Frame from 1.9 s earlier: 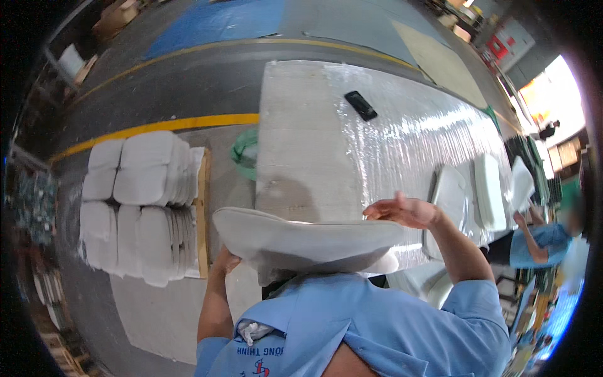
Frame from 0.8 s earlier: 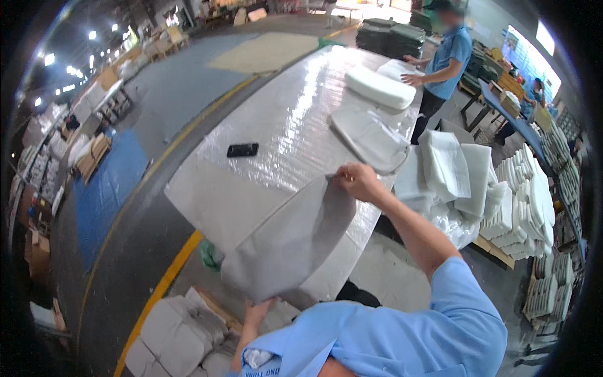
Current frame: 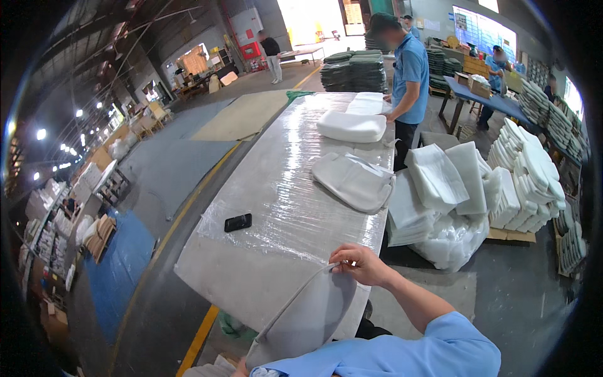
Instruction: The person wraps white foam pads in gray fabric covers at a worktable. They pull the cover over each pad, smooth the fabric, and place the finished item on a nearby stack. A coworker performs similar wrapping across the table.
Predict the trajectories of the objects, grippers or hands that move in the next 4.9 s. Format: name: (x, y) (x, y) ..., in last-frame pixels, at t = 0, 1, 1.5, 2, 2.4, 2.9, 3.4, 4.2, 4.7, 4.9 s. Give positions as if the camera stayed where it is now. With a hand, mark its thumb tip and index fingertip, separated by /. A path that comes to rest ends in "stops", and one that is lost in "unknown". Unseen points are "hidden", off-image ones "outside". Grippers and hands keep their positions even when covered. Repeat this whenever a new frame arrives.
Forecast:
gray fabric cover: (306, 319) (322, 312) (331, 308) (350, 311) (347, 304) (337, 298) (332, 300) (316, 319) (313, 315) (313, 314)
white foam pad: hidden (348, 266) (353, 267) (358, 271) (362, 273) (356, 270) stops
left hand: (267, 350)/(264, 347) (334, 290)/(324, 292) (333, 293)/(327, 292) (343, 301)/(336, 298) (335, 294)/(328, 290) (356, 258)/(359, 258) (337, 283)/(335, 279) (349, 288)/(345, 295) (346, 291)/(344, 296) (344, 289)/(342, 293)
right hand: (335, 271)/(332, 264) (349, 300)/(335, 306) (357, 287)/(349, 293) (360, 291)/(341, 296) (360, 291)/(346, 292) (348, 284)/(348, 288) (344, 285)/(344, 287) (352, 286)/(351, 288) (348, 301)/(344, 298) (349, 297)/(353, 296)

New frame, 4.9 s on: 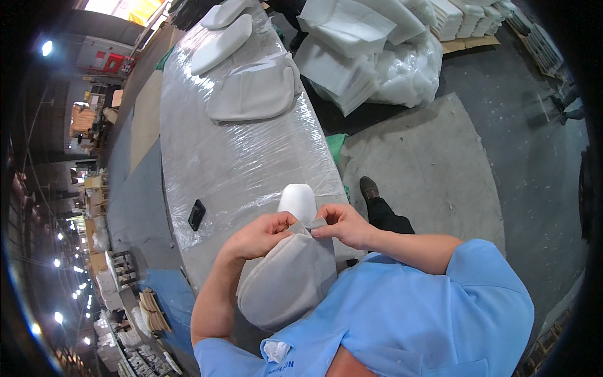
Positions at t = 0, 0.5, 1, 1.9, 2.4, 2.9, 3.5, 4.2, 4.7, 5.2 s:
gray fabric cover: (287, 279) (280, 276) (288, 268) (288, 247) (287, 231) (295, 219) (321, 223) (333, 229) (327, 265) (263, 250)
white foam pad: (298, 202) (295, 199) (296, 196) hidden hidden hidden hidden hidden (330, 188) (239, 289)
left hand: (298, 232)/(302, 234) (298, 228)/(294, 231) (291, 215)/(287, 214) (291, 188)/(288, 189) (294, 184)/(294, 190) (300, 186)/(305, 187) (301, 214)/(304, 217) (310, 261)/(311, 266) (316, 285)/(320, 288) (278, 294)/(279, 288)
right hand: (313, 232)/(317, 227) (306, 230)/(301, 228) (303, 221)/(307, 227) (298, 186)/(296, 187) (296, 179)/(302, 186) (306, 188)/(314, 196) (322, 185)/(326, 195) (337, 193)/(324, 161) (340, 257)/(308, 274) (290, 237)/(271, 223)

